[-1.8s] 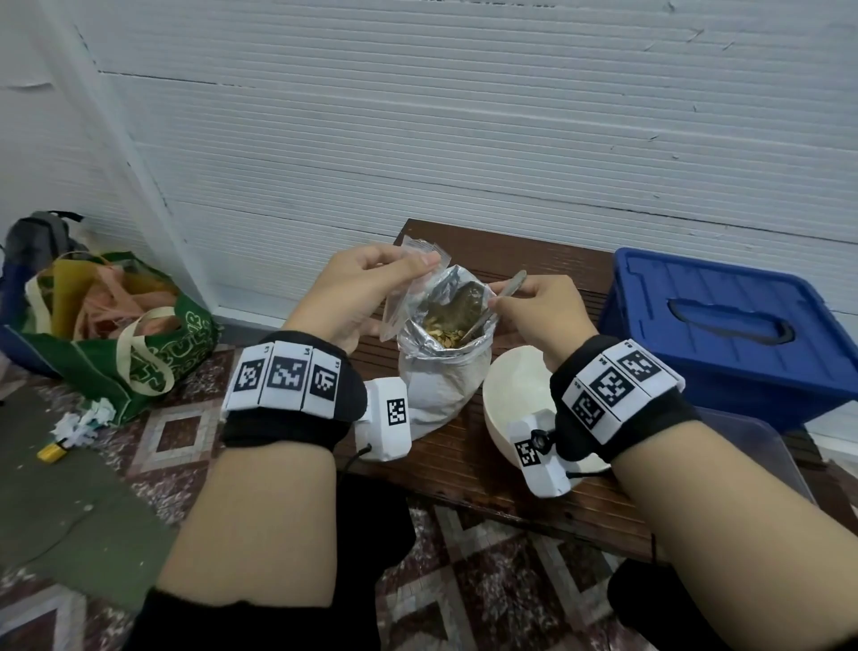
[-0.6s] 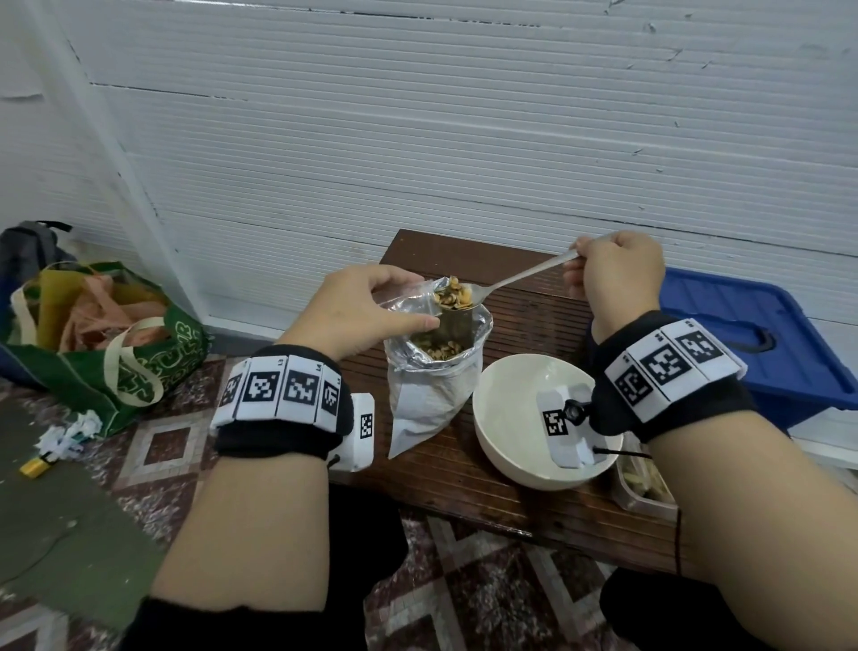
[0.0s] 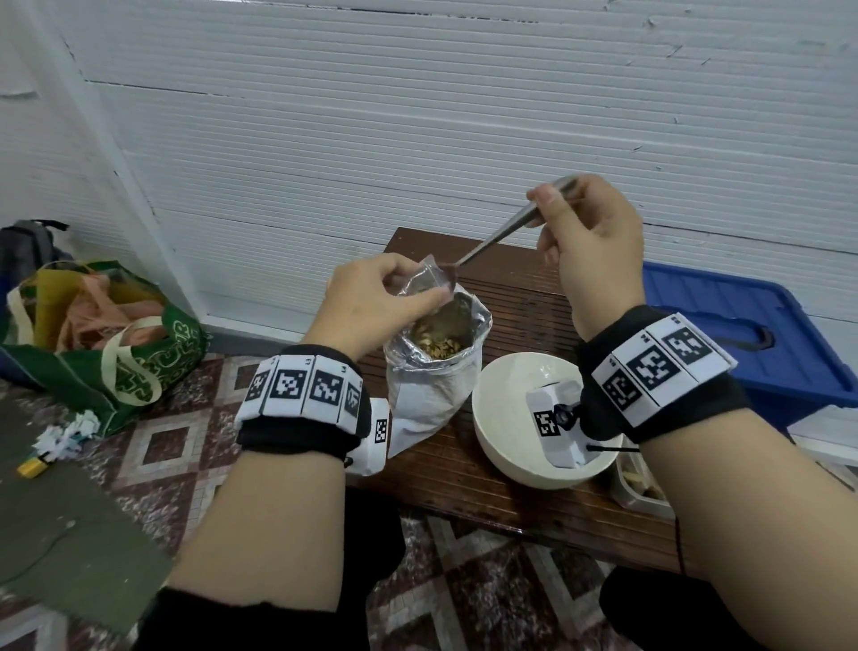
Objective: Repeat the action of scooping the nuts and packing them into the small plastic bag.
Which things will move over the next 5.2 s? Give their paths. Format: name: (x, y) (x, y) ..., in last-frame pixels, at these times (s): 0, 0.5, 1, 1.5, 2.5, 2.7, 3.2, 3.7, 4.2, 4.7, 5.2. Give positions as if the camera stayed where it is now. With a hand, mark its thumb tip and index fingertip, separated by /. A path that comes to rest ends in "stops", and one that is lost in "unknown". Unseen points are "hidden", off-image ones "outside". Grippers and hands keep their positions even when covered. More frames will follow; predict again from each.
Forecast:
metal spoon: (497, 236) (473, 296) (480, 307) (510, 306) (494, 276) (489, 269) (512, 229) (474, 296) (486, 314) (513, 298) (536, 264)
small clear zip bag: (421, 286) (412, 294) (412, 294) (407, 290) (422, 306) (421, 300) (419, 291) (414, 297) stops
left hand: (454, 295)/(433, 281) (442, 305)/(427, 292) (443, 303)/(426, 293) (436, 300)/(421, 288) (470, 324)/(444, 304) (466, 312)/(441, 299) (454, 300)/(428, 286) (446, 300)/(425, 294) (445, 299)/(424, 294) (442, 298)/(422, 292) (443, 309)/(423, 296)
right hand: (541, 192)/(534, 204) (493, 271)/(487, 276) (490, 286)/(490, 297) (560, 264)/(554, 281) (532, 244)/(526, 264) (529, 232)/(527, 249) (557, 181)/(553, 197) (489, 267)/(489, 279) (504, 278)/(504, 291) (564, 247)/(558, 261) (602, 211)/(594, 227)

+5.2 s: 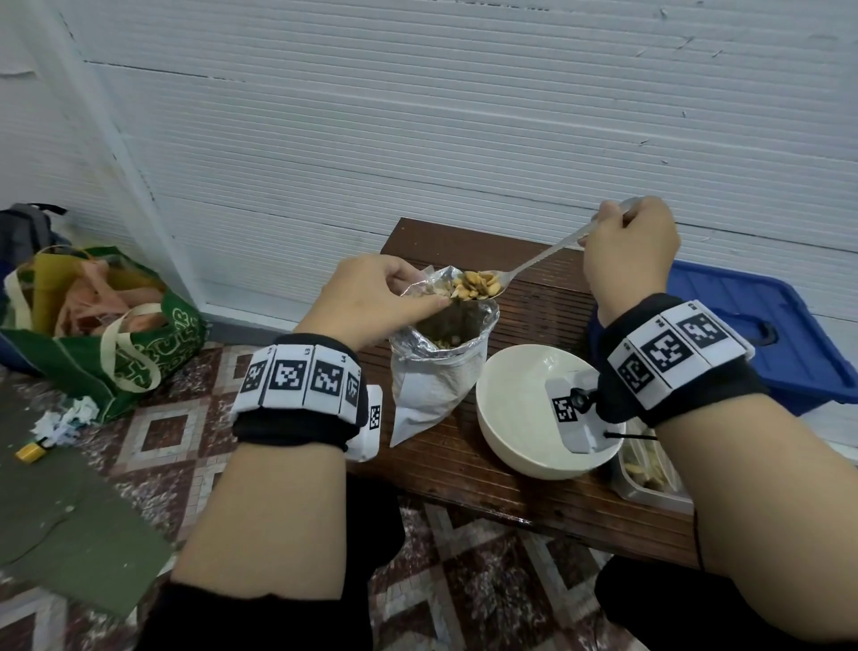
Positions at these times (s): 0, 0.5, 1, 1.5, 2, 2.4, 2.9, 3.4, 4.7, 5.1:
metal spoon: (543, 255) (513, 250) (504, 231) (535, 185) (504, 290) (496, 305) hidden hidden (498, 306) (498, 306)
small clear zip bag: (425, 289) (435, 295) (436, 286) (427, 277) (431, 255) (449, 252) (525, 267) (632, 317) (735, 453) (709, 475)
left hand: (450, 299)/(429, 285) (470, 315)/(448, 290) (479, 298)/(451, 287) (460, 282)/(433, 273) (457, 261)/(433, 238) (476, 250)/(462, 223) (542, 264)/(533, 231) (626, 328)/(616, 277) (590, 371)/(586, 351) (580, 377)/(574, 360)
right hand: (611, 203)/(603, 219) (562, 203)/(553, 220) (541, 182)/(541, 204) (601, 126)/(588, 143) (530, 251)/(527, 265) (508, 273)/(510, 292) (575, 227)/(559, 259) (640, 286)/(629, 309) (730, 415)/(733, 439) (679, 456)/(696, 479)

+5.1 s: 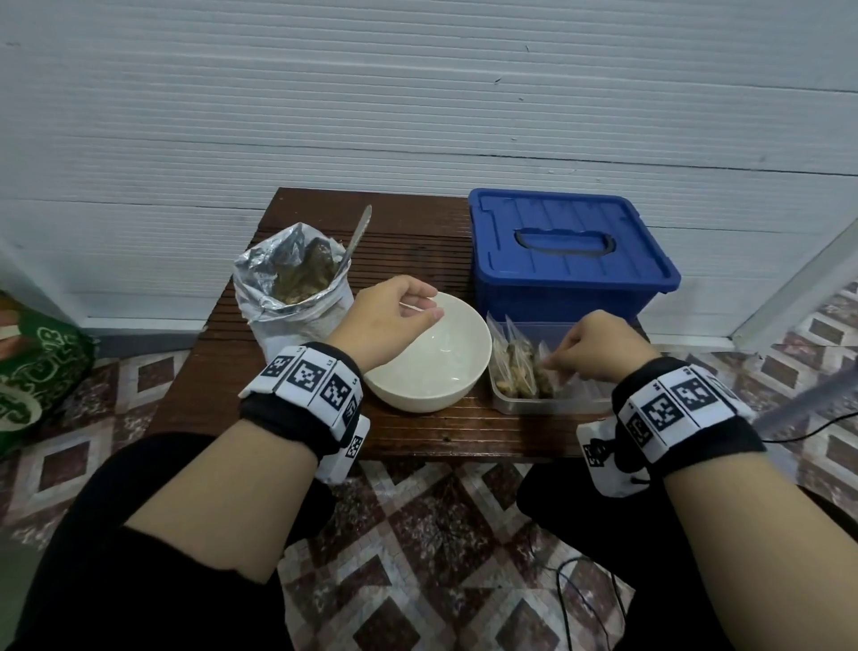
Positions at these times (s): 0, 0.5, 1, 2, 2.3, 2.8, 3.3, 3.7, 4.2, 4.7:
metal spoon: (349, 252) (349, 252) (349, 252) (349, 252) (349, 252) (349, 252) (349, 252) (344, 255) (339, 257) (326, 268)
small clear zip bag: hidden hidden (429, 351) (459, 295) (464, 314) (457, 310) (442, 298) (381, 234) (242, 202) (246, 229)
left hand: (441, 308)/(437, 294) (450, 379)/(437, 327) (435, 340)/(427, 325) (425, 277)/(426, 269) (485, 374)/(482, 258) (488, 340)/(475, 293) (475, 321)/(460, 286) (422, 254)/(398, 204) (279, 195)/(271, 212) (284, 216)/(279, 227)
right hand: (539, 363)/(553, 380) (519, 325)/(536, 332) (507, 322)/(525, 330) (490, 306)/(496, 328) (478, 310)/(490, 334) (494, 266)/(483, 297) (500, 249)/(466, 309) (487, 208)/(448, 236) (338, 212)/(337, 236) (335, 230)/(324, 260)

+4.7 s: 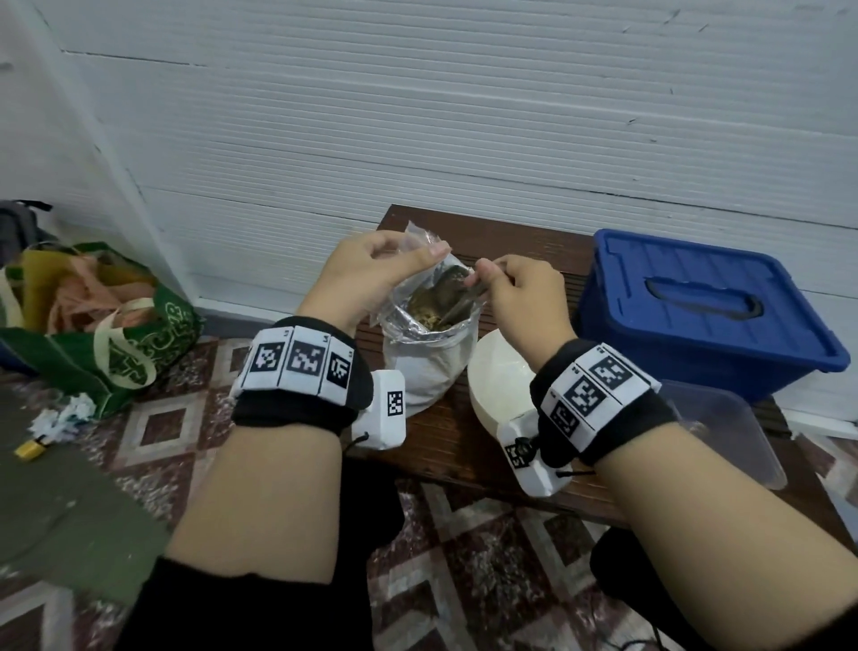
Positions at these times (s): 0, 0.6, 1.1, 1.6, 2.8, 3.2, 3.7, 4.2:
metal spoon: (464, 297) (513, 254) (493, 247) (487, 243) (492, 245) (457, 288) (486, 291) (513, 259)
small clear zip bag: (413, 255) (394, 267) (412, 281) (418, 275) (402, 255) (405, 257) (405, 254) (401, 250)
left hand: (457, 249)/(437, 255) (435, 295)/(411, 257) (450, 309)/(427, 271) (467, 293)/(440, 272) (441, 252)/(413, 264) (439, 257)/(412, 264) (439, 253)/(415, 261) (437, 259)/(407, 253)
right hand: (482, 263)/(466, 290) (581, 205)/(551, 229) (544, 193)/(518, 225) (537, 191)/(515, 218) (528, 186)/(506, 212) (455, 263)/(454, 273) (525, 237)/(501, 266) (581, 215)/(550, 242)

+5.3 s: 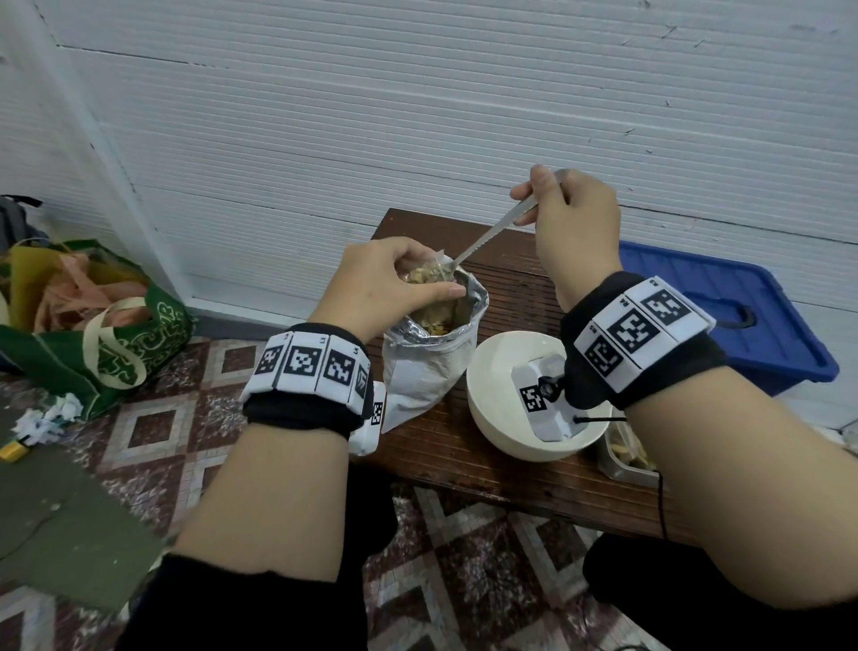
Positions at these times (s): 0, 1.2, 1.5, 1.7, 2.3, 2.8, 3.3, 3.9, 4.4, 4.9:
metal spoon: (491, 232) (467, 286) (481, 297) (498, 285) (524, 228) (492, 209) (521, 240) (484, 302) stops
small clear zip bag: (425, 274) (406, 262) (406, 261) (405, 255) (412, 265) (422, 265) (408, 238) (451, 241) (663, 298) (680, 375)
left hand: (463, 293)/(440, 263) (438, 260)/(418, 267) (437, 260)/(417, 267) (437, 257)/(414, 265) (449, 284)/(424, 260) (457, 282)/(431, 256) (438, 235)/(416, 230) (470, 217)/(452, 200) (610, 292)/(601, 267) (622, 366)/(620, 320)
right hand: (540, 166)/(513, 195) (469, 253)/(463, 283) (530, 236)/(503, 264) (559, 233)/(528, 255) (598, 168)/(560, 194) (540, 137)/(513, 169) (587, 178)/(554, 200) (512, 256)/(508, 278) (656, 257)/(623, 287) (629, 330)/(624, 351)

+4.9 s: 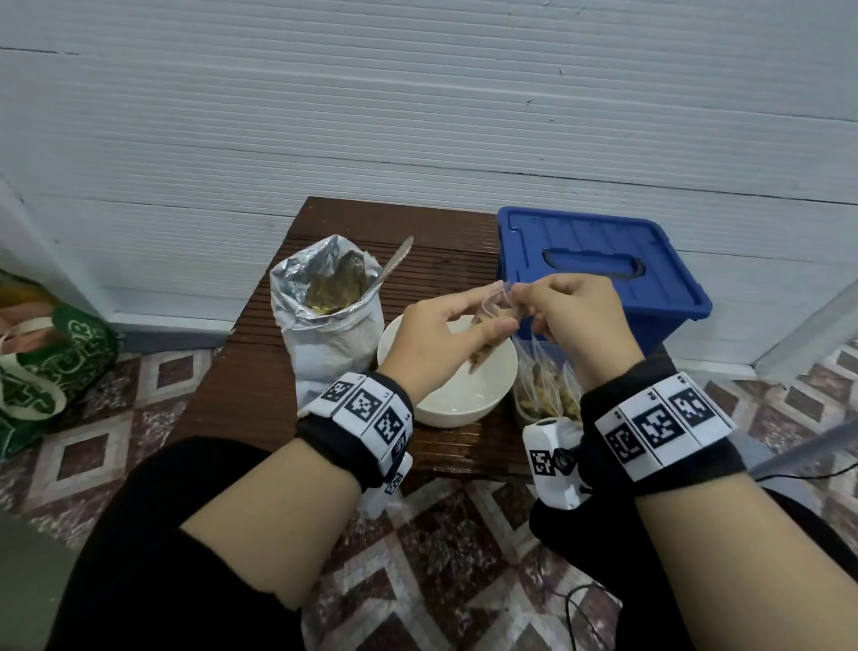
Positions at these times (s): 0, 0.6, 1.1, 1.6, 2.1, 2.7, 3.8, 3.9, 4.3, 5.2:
small clear zip bag: (495, 317) (503, 331) (555, 330) (583, 379) (582, 395) stops
small clear zip bag: hidden hidden hidden hidden hidden (455, 357) (471, 324) (470, 333) (485, 344) (482, 338)
left hand: (510, 324)/(505, 280) (508, 352)/(491, 326) (496, 326)/(488, 316) (475, 316)/(474, 317) (470, 335)/(462, 325) (455, 372)/(443, 347) (465, 300)/(447, 303) (484, 316)/(444, 275) (511, 395)/(512, 318) (508, 367)/(493, 321)
right hand: (514, 288)/(511, 308) (495, 275)/(505, 298) (569, 288)/(569, 296) (579, 346)/(579, 355) (565, 333)/(574, 344) (537, 315)/(548, 325) (505, 327)/(503, 346) (504, 330)/(504, 349) (498, 336)/(494, 350) (507, 327)/(506, 340)

